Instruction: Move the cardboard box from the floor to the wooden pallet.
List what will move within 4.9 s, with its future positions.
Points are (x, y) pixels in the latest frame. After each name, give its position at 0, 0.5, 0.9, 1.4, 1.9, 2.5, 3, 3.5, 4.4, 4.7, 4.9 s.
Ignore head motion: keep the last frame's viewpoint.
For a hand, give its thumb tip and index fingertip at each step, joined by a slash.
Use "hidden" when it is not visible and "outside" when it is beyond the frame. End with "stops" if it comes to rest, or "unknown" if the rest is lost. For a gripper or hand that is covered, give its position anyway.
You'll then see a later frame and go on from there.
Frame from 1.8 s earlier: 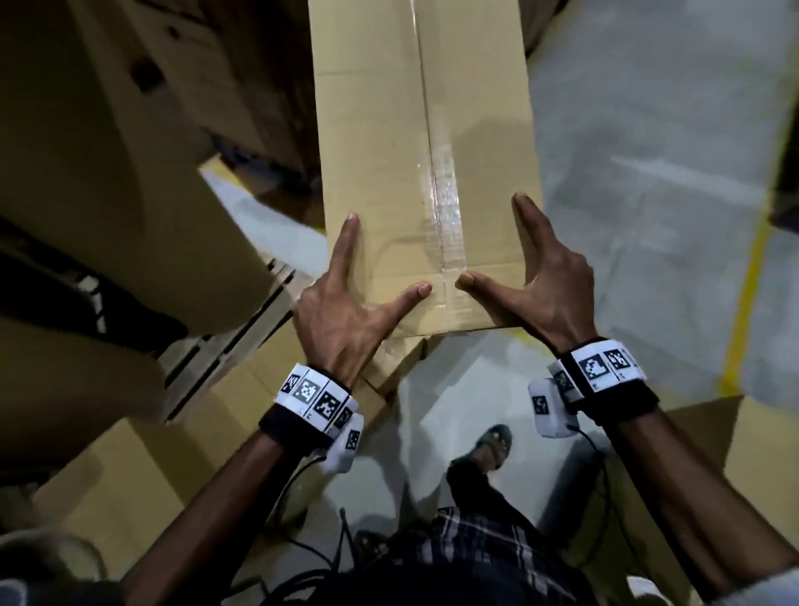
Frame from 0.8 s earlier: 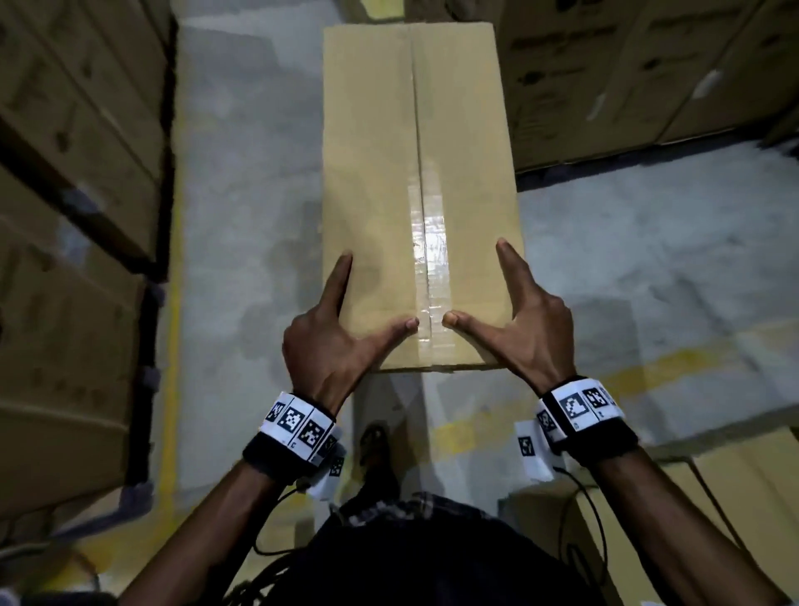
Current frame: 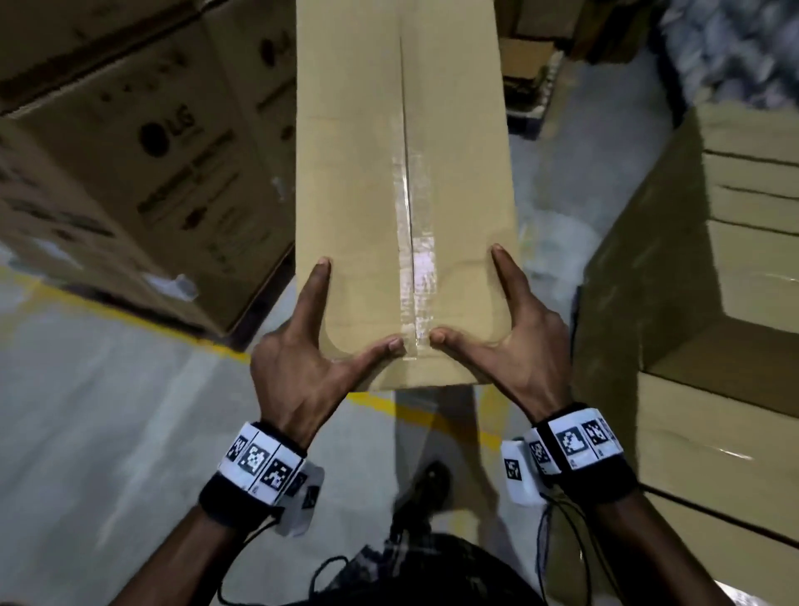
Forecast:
taped brown cardboard box: (403, 175) (597, 73) (791, 57) outside outside outside outside outside outside outside outside
left hand: (402, 341)/(322, 259) (540, 158)/(505, 87) (642, 77)/(659, 9) (785, 160)/outside outside (765, 363)/outside (710, 362)/(770, 354) (673, 336)/(747, 343) (676, 314)/(723, 305) (693, 318)/(748, 309) (695, 318)/(737, 310)
right hand: (435, 334)/(500, 248) (571, 158)/(669, 112) (675, 83)/outside outside outside (782, 400)/outside (747, 396)/outside (713, 388)/outside (685, 402)/(787, 438) (693, 407)/outside (700, 412)/outside

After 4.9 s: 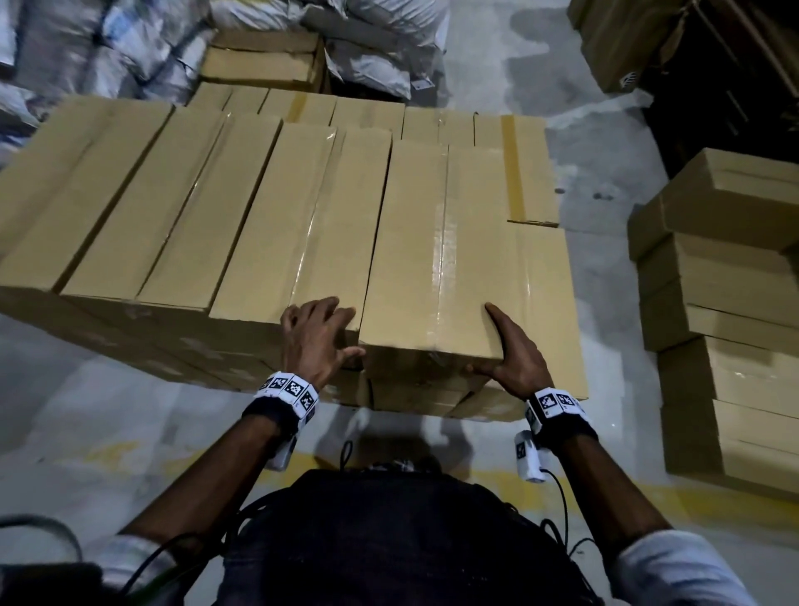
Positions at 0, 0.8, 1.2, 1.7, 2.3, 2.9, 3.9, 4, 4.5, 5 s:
left hand: (360, 351)/(349, 314) (365, 346)/(360, 306) (365, 343)/(362, 301) (363, 343)/(364, 304) (446, 379)/(447, 346) (675, 471)/(659, 443) outside outside outside outside
right hand: (467, 368)/(491, 304) (469, 359)/(489, 297) (469, 358)/(490, 295) (474, 360)/(492, 302) (492, 392)/(511, 348) (708, 473)/(722, 442) outside outside outside outside

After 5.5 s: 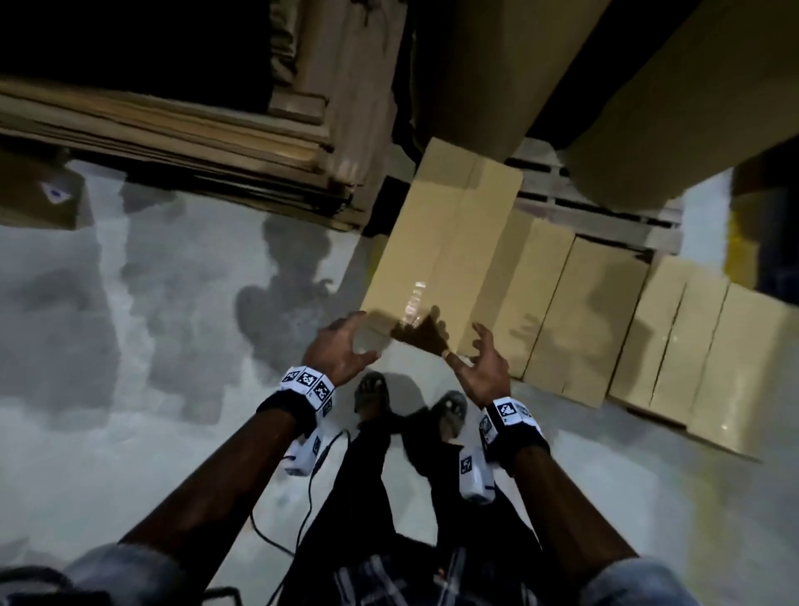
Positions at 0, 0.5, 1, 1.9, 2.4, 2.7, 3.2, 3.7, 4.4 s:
taped brown cardboard box: (443, 244) (443, 244) (447, 251) outside outside outside hidden hidden hidden
left hand: (380, 356)/(364, 317) (398, 306)/(380, 270) (414, 307)/(399, 264) (683, 480)/(718, 292) outside outside unknown
right hand: (441, 354)/(471, 325) (435, 317)/(467, 303) (431, 310)/(472, 290) (726, 495)/outside outside unknown

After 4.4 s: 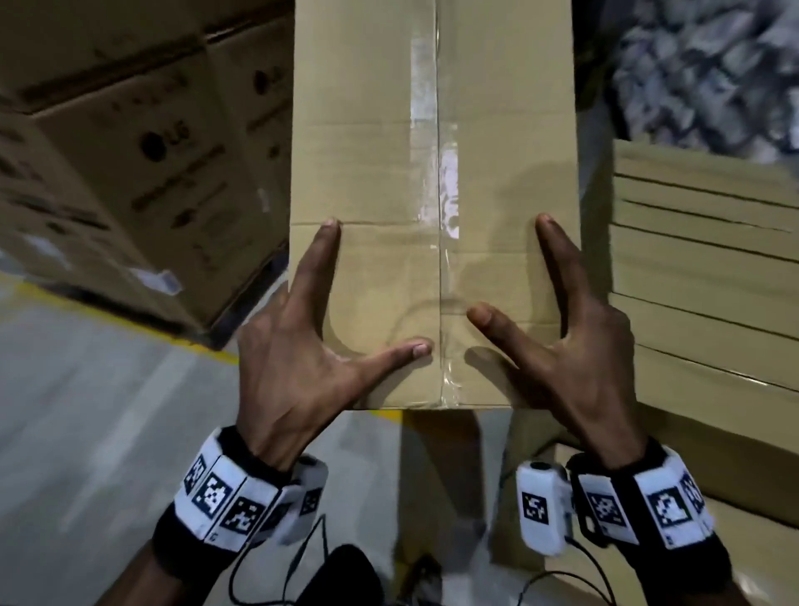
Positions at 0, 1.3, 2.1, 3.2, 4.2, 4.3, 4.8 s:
taped brown cardboard box: (437, 181) outside outside (741, 533) (759, 537) (764, 539) (770, 542)
left hand: (430, 357)/(332, 223) (715, 421)/outside (704, 476)/(754, 450) (619, 448)/(659, 436) (590, 403)/(656, 402) (591, 402)/(658, 403) (596, 401)/(654, 408)
right hand: (486, 311)/(554, 212) outside (749, 542)/outside (652, 516)/(704, 587) (584, 535)/(689, 560) (589, 532)/(693, 561) (594, 527)/(697, 565)

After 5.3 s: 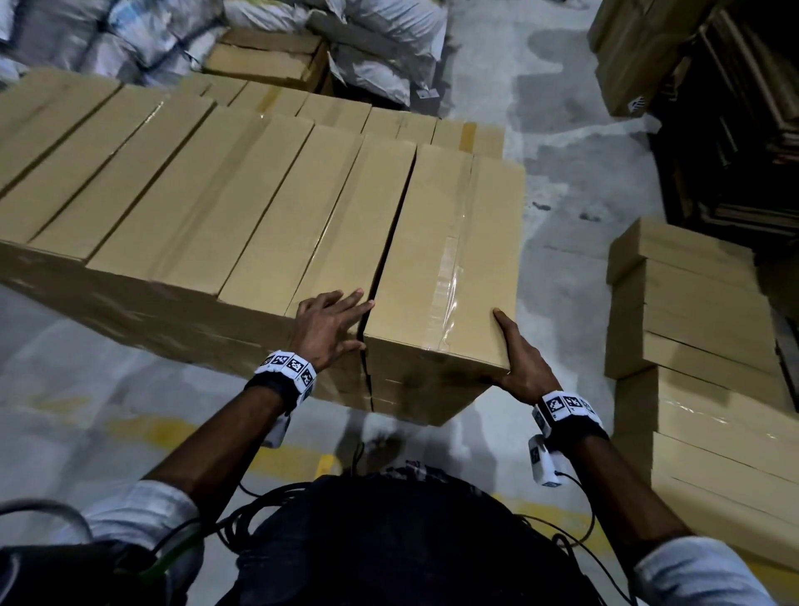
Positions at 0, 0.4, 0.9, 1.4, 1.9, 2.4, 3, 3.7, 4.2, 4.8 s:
taped brown cardboard box: (722, 494) (722, 494) (722, 494) (722, 494) (722, 494) (722, 494) (722, 494) (722, 494) (729, 508) (725, 518)
left hand: (363, 345)/(370, 296) (373, 347)/(368, 294) (428, 357)/(428, 320) (556, 401)/(554, 370) (722, 421)/(707, 387) (753, 347)/(749, 326) (750, 348)/(746, 338) (656, 443)/(660, 426) (670, 462)/(670, 446) (685, 489)/(698, 472)
right hand: (478, 376)/(497, 311) (466, 372)/(500, 311) (475, 363)/(520, 327) (571, 397)/(615, 364) (748, 417)/(765, 387) (767, 353)/(789, 342) (765, 366)/(779, 376) (680, 491)/(700, 517) (681, 506)/(690, 539) (686, 520)/(709, 544)

